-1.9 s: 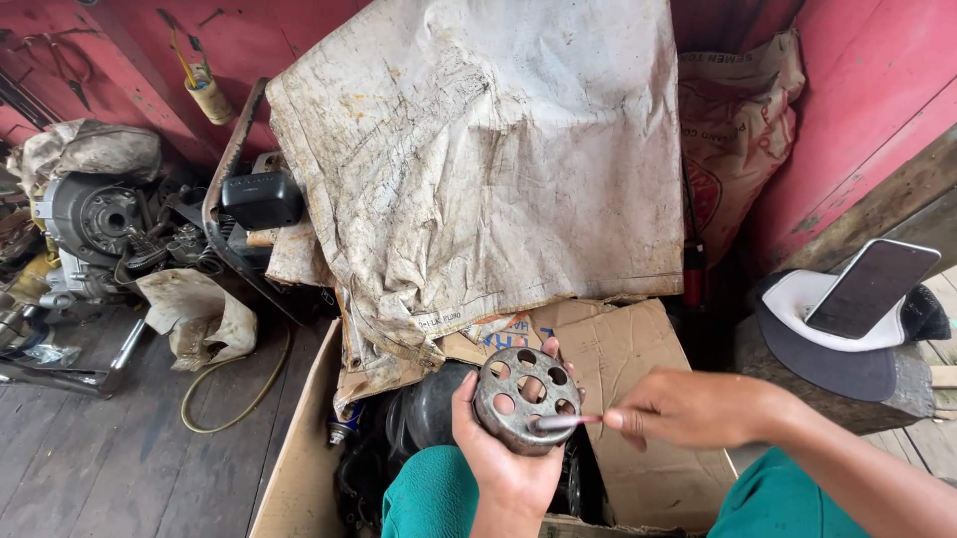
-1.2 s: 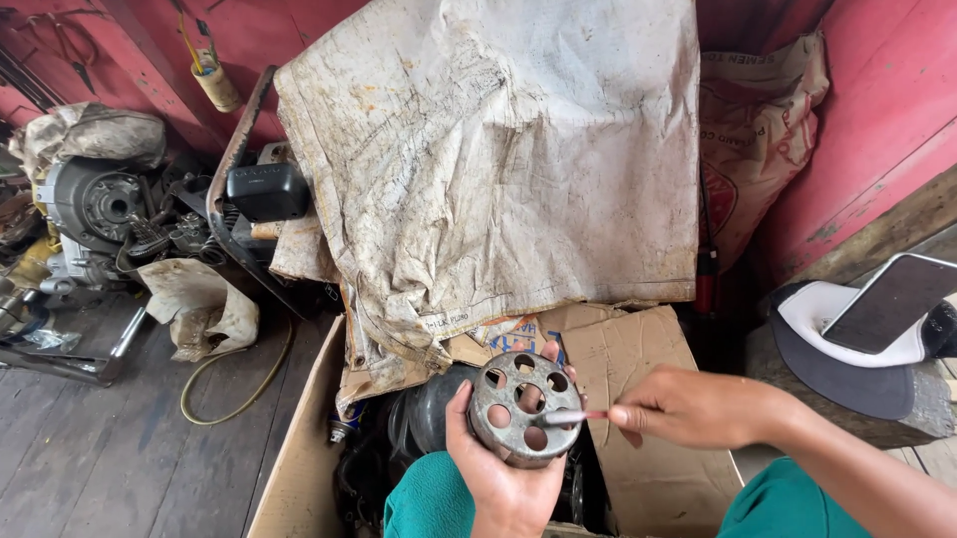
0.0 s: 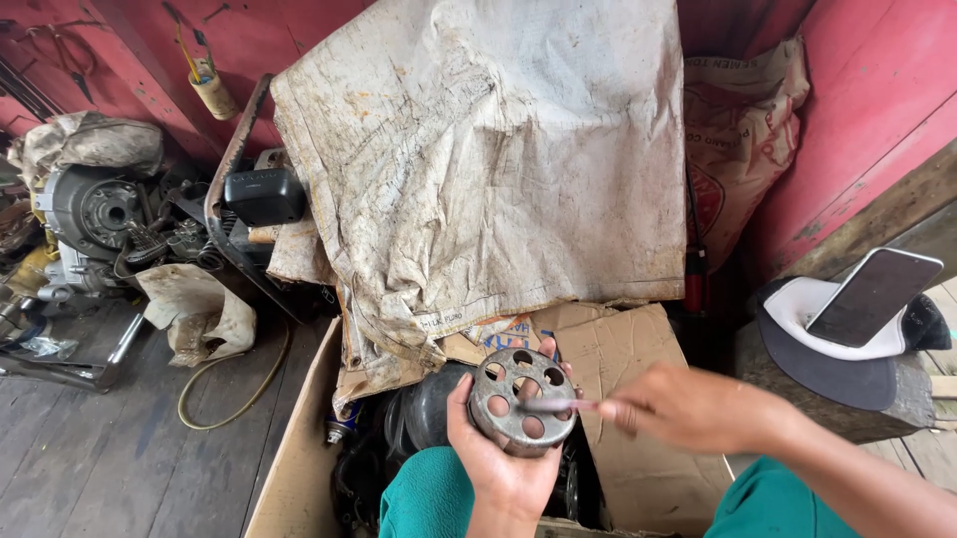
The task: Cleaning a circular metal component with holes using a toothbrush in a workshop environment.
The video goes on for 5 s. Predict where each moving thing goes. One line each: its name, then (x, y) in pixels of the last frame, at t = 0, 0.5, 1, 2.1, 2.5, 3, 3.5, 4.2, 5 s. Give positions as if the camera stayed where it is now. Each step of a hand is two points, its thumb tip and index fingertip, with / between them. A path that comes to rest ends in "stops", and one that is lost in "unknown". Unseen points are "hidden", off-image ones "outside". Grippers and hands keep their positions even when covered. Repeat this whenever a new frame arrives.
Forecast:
pink toothbrush: (574, 403) (579, 410) (577, 394) (569, 397) (574, 401) (582, 370) (583, 397) (575, 398) (573, 409)
right hand: (597, 412)/(632, 440) (604, 416)/(633, 444) (602, 408)/(629, 428) (601, 397)/(630, 429) (607, 404)/(644, 440) (614, 372)/(649, 407) (609, 399)/(647, 439) (603, 402)/(640, 440) (606, 411)/(635, 438)

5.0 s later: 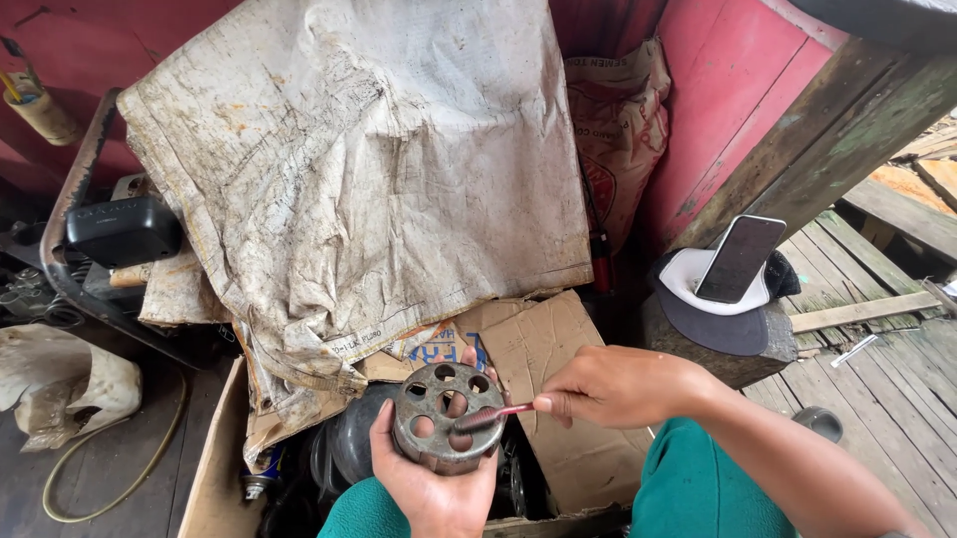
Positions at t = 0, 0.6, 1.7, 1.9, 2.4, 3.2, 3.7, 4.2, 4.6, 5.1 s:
pink toothbrush: (505, 411) (513, 401) (512, 379) (513, 396) (505, 391) (504, 386) (504, 406) (513, 381) (515, 372) (517, 387)
right hand: (537, 407)/(567, 427) (545, 399)/(578, 423) (546, 378)/(575, 403) (544, 394)/(576, 420) (536, 393)/(565, 419) (531, 388)/(580, 396) (534, 403)/(567, 422) (542, 379)/(572, 402) (542, 374)/(593, 382) (543, 393)/(585, 409)

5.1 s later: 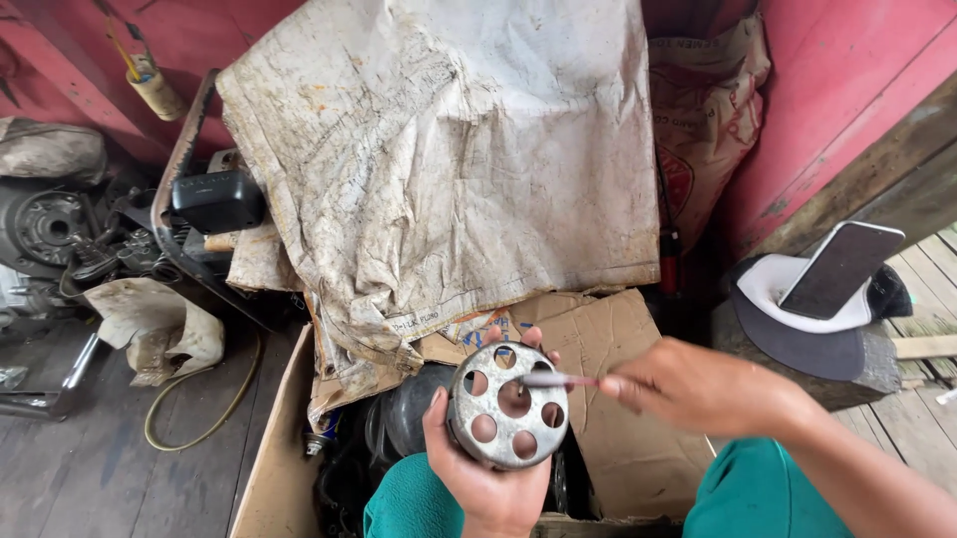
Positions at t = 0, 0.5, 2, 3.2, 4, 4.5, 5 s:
pink toothbrush: (573, 380) (579, 429) (583, 408) (583, 386) (583, 364) (578, 378) (570, 398)
right hand: (600, 389)/(643, 411) (610, 431)/(654, 450) (613, 415)/(659, 429) (611, 390)/(647, 404) (614, 372)/(638, 394) (609, 387)/(638, 408) (601, 404)/(641, 422)

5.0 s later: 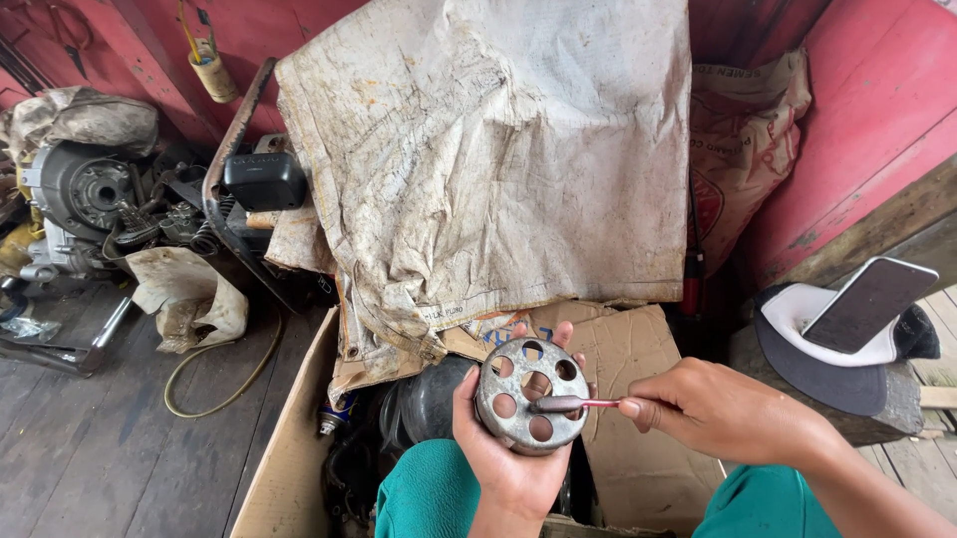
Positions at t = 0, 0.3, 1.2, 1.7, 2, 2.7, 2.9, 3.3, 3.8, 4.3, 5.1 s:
pink toothbrush: (589, 402) (594, 386) (595, 396) (598, 369) (599, 367) (602, 379) (596, 412) (600, 416) (610, 364) (602, 397) (595, 407)
right hand: (620, 409)/(658, 432) (626, 397)/(673, 419) (629, 410)/(681, 427) (633, 384)/(680, 403) (634, 387)/(670, 410) (635, 390)/(681, 412) (630, 418)/(677, 435) (632, 426)/(685, 444) (641, 379)/(652, 401) (632, 415)/(649, 436) (623, 421)/(666, 440)

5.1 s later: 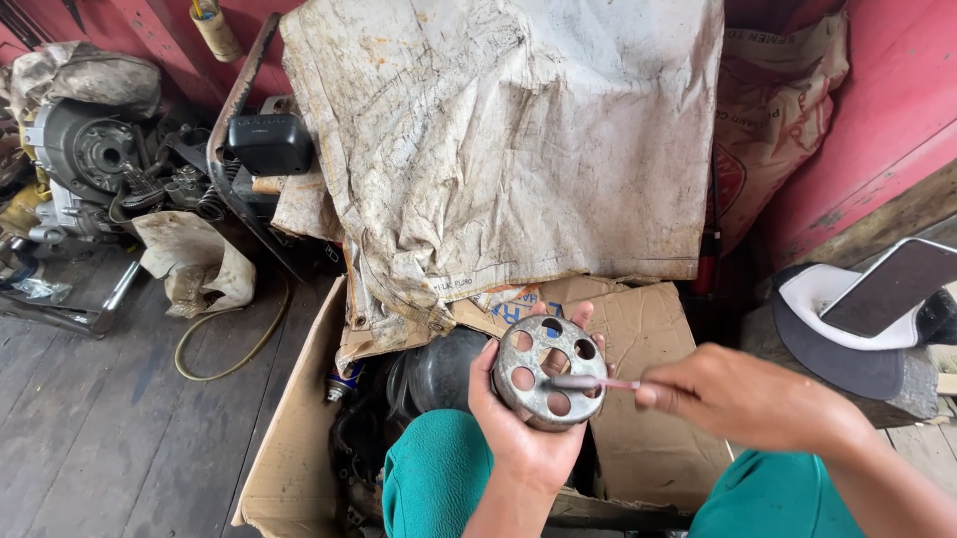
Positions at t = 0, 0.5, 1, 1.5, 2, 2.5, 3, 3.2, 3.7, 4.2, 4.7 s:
pink toothbrush: (606, 383) (613, 345) (604, 367) (616, 337) (606, 371) (613, 346) (607, 367) (609, 350) (613, 373) (610, 364) (605, 370)
right hand: (634, 397)/(677, 417) (643, 365)/(682, 385) (633, 383)/(680, 403) (646, 356)/(689, 376) (634, 390)/(683, 408) (642, 367)/(686, 383) (634, 386)/(684, 402) (639, 370)/(682, 386) (639, 391)/(682, 411) stops

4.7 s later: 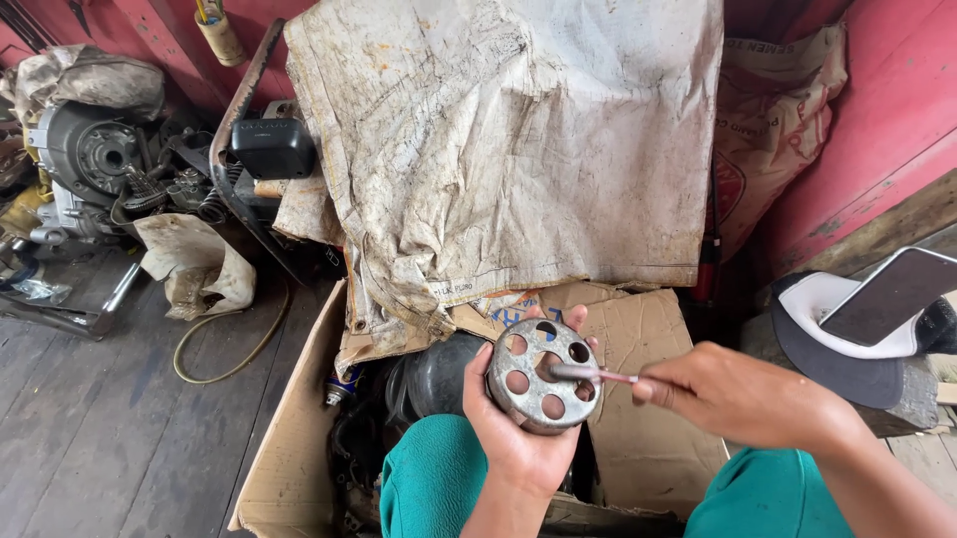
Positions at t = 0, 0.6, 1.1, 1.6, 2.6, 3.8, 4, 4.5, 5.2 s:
round metal drum with holes: (544, 374) (543, 372) (538, 370) (540, 370) (538, 370) (540, 369) (538, 368) (534, 368) (516, 363)
pink toothbrush: (604, 375) (604, 356) (600, 371) (610, 335) (603, 369) (605, 338) (593, 389) (595, 370) (598, 367)
left hand: (487, 347)/(534, 312) (486, 346)/(530, 313) (481, 343)/(526, 308) (486, 342)/(527, 312) (480, 343)/(528, 308) (486, 343)/(530, 310) (481, 341)/(527, 308) (477, 342)/(523, 307) (458, 342)/(503, 305)
right hand: (633, 392)/(676, 411) (631, 377)/(673, 396) (629, 388)/(675, 407) (638, 354)/(676, 378) (631, 386)/(669, 407) (636, 356)/(683, 378) (623, 404)/(672, 421) (625, 387)/(667, 405) (627, 385)/(669, 403)

